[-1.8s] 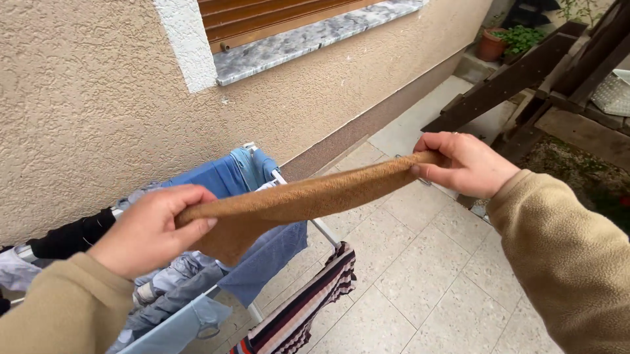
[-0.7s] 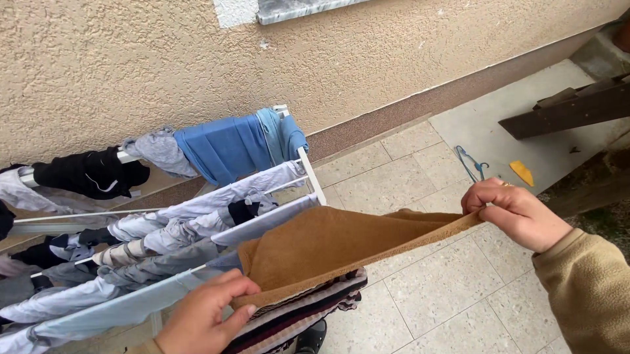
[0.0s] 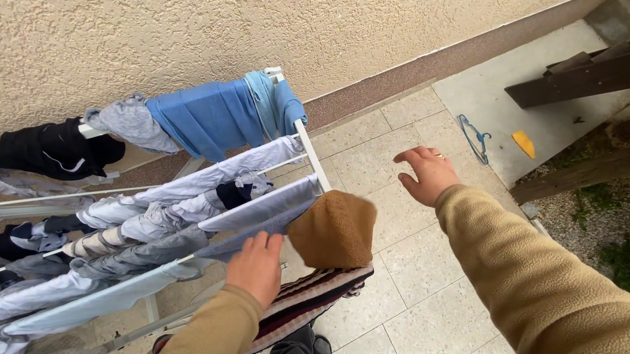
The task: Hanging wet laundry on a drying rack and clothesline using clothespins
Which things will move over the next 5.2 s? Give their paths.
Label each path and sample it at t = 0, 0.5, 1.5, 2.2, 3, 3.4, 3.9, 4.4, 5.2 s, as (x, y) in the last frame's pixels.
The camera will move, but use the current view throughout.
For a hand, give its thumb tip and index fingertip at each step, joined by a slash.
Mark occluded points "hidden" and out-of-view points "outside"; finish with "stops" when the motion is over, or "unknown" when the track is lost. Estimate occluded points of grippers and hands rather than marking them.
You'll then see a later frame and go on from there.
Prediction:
brown cloth: (334, 231) (346, 233) (348, 235) (343, 227) (345, 233) (336, 232) (336, 232) (336, 232) hidden
left hand: (274, 264)/(279, 244) (334, 206)/(328, 194) (338, 196)/(336, 191) (350, 214)/(332, 215) (345, 206)/(334, 217) (281, 265)/(282, 269) outside/(225, 324) outside outside
right hand: (403, 178)/(398, 165) (365, 248)/(371, 245) (371, 253)/(374, 248) (362, 250)/(372, 220) (353, 267)/(363, 246) (362, 263)/(369, 241) (355, 285)/(342, 273) (352, 295)/(348, 284) outside

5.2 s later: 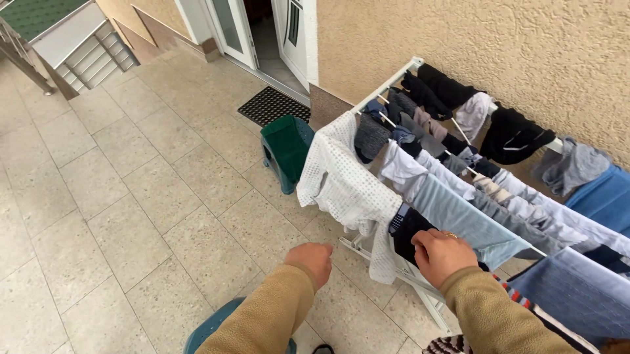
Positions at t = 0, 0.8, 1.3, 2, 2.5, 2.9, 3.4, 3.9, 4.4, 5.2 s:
small green pants: (286, 144) (286, 144) (286, 144) (286, 144) (286, 144) (286, 144) (286, 144) (284, 137) (281, 128) (270, 83)
left hand: (329, 262)/(326, 259) (244, 181)/(247, 183) (254, 143)/(256, 147) (249, 97)/(252, 102) (273, 111)/(275, 116) (277, 124)/(280, 127) (284, 132)/(286, 134) (284, 141)/(288, 141) (280, 127)/(285, 127) (246, 70)/(245, 74)
right hand: (417, 250)/(418, 243) (315, 144)/(313, 144) (302, 128)/(304, 130) (293, 110)/(293, 113) (296, 124)/(296, 126) (298, 135)/(301, 135) (296, 142)/(304, 139) (298, 149)/(306, 147) (281, 128)/(288, 129) (284, 69)/(288, 73)

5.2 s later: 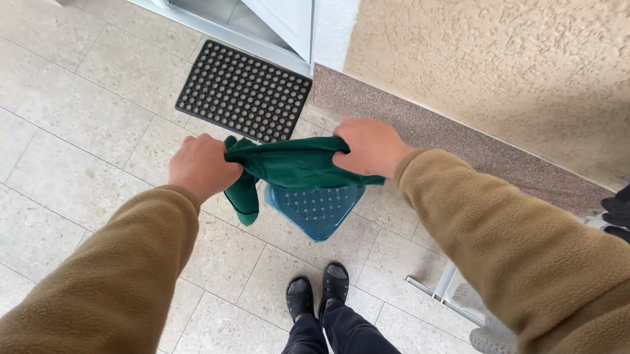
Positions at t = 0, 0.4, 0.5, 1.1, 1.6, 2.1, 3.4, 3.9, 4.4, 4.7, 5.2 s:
small green pants: (290, 165) (341, 191) (370, 178) outside outside hidden hidden outside hidden hidden hidden
left hand: (229, 168)/(223, 169) (383, 165)/(367, 136) (419, 145)/(410, 127) unknown
right hand: (336, 153)/(341, 150) (388, 134)/(367, 114) (425, 115)/(411, 81) unknown

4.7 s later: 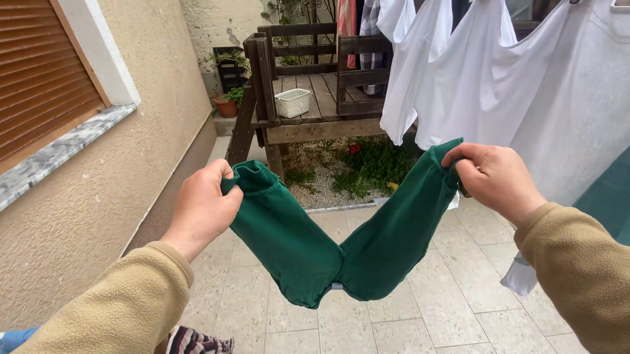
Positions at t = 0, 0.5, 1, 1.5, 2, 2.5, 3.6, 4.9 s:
small green pants: (342, 256) (324, 182) (288, 125) (279, 109) (293, 95) (294, 85) (291, 90) (288, 98)
left hand: (231, 192)/(225, 189) (272, 110)/(280, 110) (291, 95)/(289, 95) (281, 92)/(271, 97) (287, 84)/(280, 90) (293, 86)/(284, 88) (286, 89)/(282, 91) (284, 98)/(278, 100)
right hand: (467, 164)/(444, 170) (389, 95)/(378, 86) (304, 93)/(288, 88) (314, 79)/(311, 81) (316, 74)/(313, 75) (298, 80)/(296, 81) (296, 104)/(294, 106) (284, 112)/(287, 115)

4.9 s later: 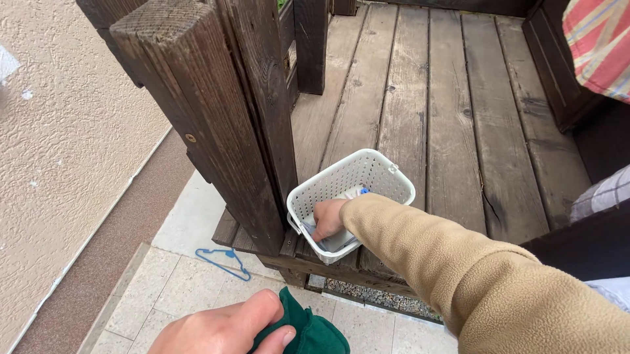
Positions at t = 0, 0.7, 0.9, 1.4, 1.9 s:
small green pants: (310, 329) (358, 311) (366, 303) (398, 306) (396, 313)
white plastic clothespin basket: (349, 202) (349, 203) (348, 201) (475, 174) (483, 210)
pale blue clothespins: (311, 226) (365, 235) (362, 229) hidden hidden
left hand: (289, 332)/(266, 327) (348, 323)/(304, 318) (352, 305)/(324, 290) (389, 278)/(357, 270) (408, 265)/(373, 263)
right hand: (313, 240)/(323, 234) (372, 246)/(369, 232) (381, 233)/(376, 227) (478, 190)/(469, 192) (510, 210)/(498, 199)

